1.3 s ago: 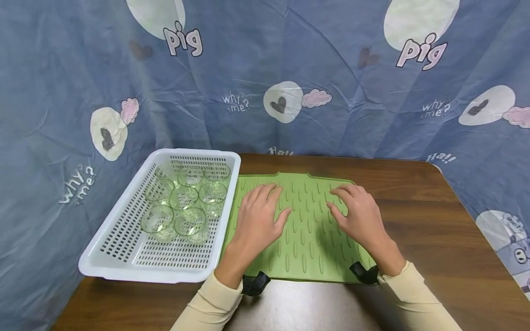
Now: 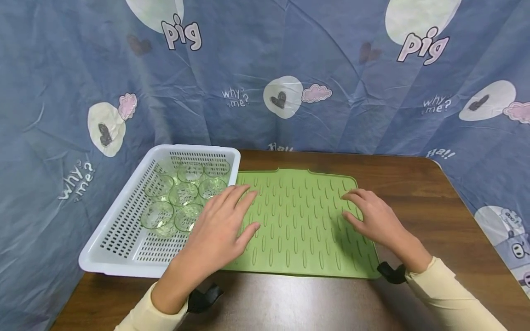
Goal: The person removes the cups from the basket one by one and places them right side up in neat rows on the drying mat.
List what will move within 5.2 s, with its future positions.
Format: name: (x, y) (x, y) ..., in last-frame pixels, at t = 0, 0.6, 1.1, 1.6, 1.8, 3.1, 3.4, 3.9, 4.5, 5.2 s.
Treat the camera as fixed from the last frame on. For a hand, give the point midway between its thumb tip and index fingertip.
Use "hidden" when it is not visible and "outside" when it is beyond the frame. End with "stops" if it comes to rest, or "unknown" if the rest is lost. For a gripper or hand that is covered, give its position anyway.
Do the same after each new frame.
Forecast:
left hand: (250, 207) (227, 198) (209, 198) (192, 200) (187, 200) (153, 212) stops
right hand: (333, 205) (354, 223) (358, 242) (359, 255) (359, 256) (356, 258) stops

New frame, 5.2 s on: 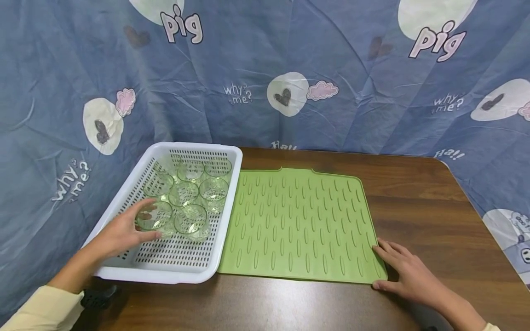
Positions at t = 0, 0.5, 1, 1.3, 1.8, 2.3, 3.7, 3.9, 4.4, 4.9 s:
clear green glass cup: (156, 219) (147, 212) (152, 185) (167, 172) (208, 156) (245, 153) (312, 162) (319, 161) (340, 167) (346, 174)
left hand: (154, 215) (145, 207) (148, 181) (165, 166) (204, 151) (241, 148) (307, 156) (315, 155) (335, 162) (340, 170)

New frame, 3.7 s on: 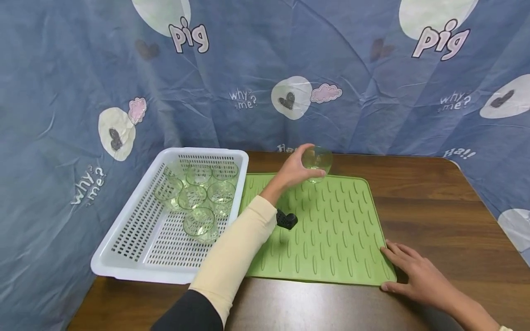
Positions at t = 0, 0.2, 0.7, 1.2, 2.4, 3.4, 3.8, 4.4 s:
clear green glass cup: (316, 164) (323, 162) (345, 168) (351, 175) (359, 183) stops
left hand: (312, 158) (319, 157) (339, 163) (345, 171) (353, 180) (355, 180) (354, 181) (335, 153)

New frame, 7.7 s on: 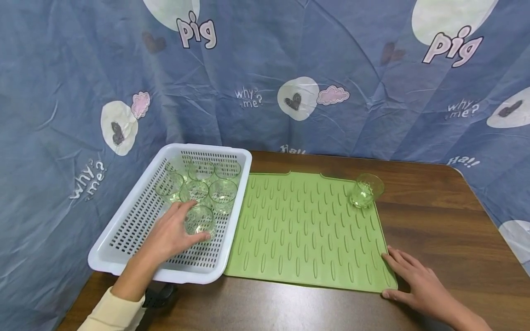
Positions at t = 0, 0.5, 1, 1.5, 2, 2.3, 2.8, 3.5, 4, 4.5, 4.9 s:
clear green glass cup: (200, 222) (200, 224) (199, 224) (199, 221) (191, 216) (189, 214) (192, 203) (208, 186) (255, 159) (289, 157) (307, 158)
left hand: (195, 216) (195, 219) (196, 219) (196, 215) (188, 211) (186, 207) (191, 198) (206, 181) (252, 156) (285, 151) (301, 153)

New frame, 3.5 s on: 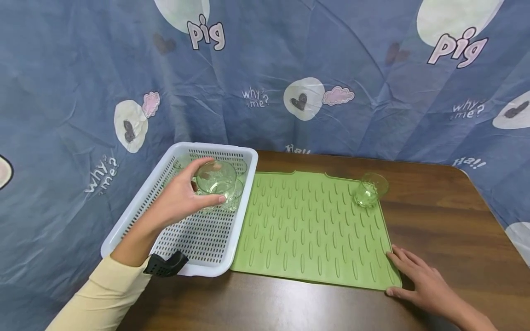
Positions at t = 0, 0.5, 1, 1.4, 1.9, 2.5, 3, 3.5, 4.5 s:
clear green glass cup: (217, 182) (262, 156) (295, 155) (312, 157) (321, 166) (330, 172) (333, 178) (332, 178) (341, 186)
left hand: (215, 178) (259, 154) (291, 150) (306, 151) (316, 161) (323, 168) (327, 173) (327, 173) (334, 181)

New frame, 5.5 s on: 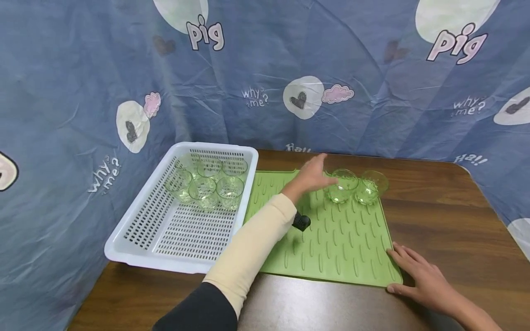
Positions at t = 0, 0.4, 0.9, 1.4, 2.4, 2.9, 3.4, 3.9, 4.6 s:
clear green glass cup: (180, 185) (180, 185) (180, 185) (180, 185) (180, 185) (180, 185) (184, 184) (189, 185) (192, 186)
clear green glass cup: (204, 192) (204, 192) (204, 192) (204, 192) (204, 192) (204, 192) (202, 198) (200, 213) (200, 213)
left hand: (324, 166) (288, 144) (211, 148) (179, 167) (175, 174) (176, 178) (178, 181) (184, 185) (187, 183)

